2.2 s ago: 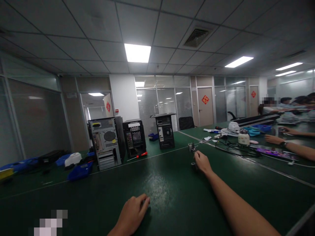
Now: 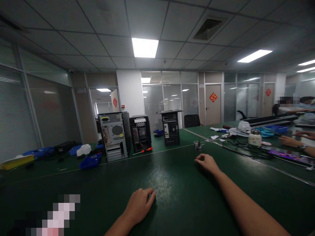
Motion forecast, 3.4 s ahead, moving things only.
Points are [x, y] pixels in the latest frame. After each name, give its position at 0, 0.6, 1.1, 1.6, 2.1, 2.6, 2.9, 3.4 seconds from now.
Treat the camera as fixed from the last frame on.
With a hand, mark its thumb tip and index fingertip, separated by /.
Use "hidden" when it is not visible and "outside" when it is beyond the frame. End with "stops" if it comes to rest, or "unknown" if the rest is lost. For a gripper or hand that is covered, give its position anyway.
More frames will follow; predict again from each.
small metal part: [197, 161] [197, 161] [197, 162] [198, 163] [192, 164] [156, 196] [156, 192] [151, 195]
left hand: [155, 192]/[153, 201] [155, 192]/[153, 201] [155, 192]/[153, 201] [154, 193]/[153, 201] [155, 193]/[153, 201] [156, 192]/[156, 196] [153, 191]/[155, 195] [154, 194]/[154, 199]
right hand: [196, 161]/[197, 161] [196, 161]/[199, 162] [197, 161]/[198, 162] [195, 165]/[197, 162] [190, 166]/[188, 162] [156, 197]/[151, 190] [158, 199]/[153, 188] [164, 193]/[158, 184]

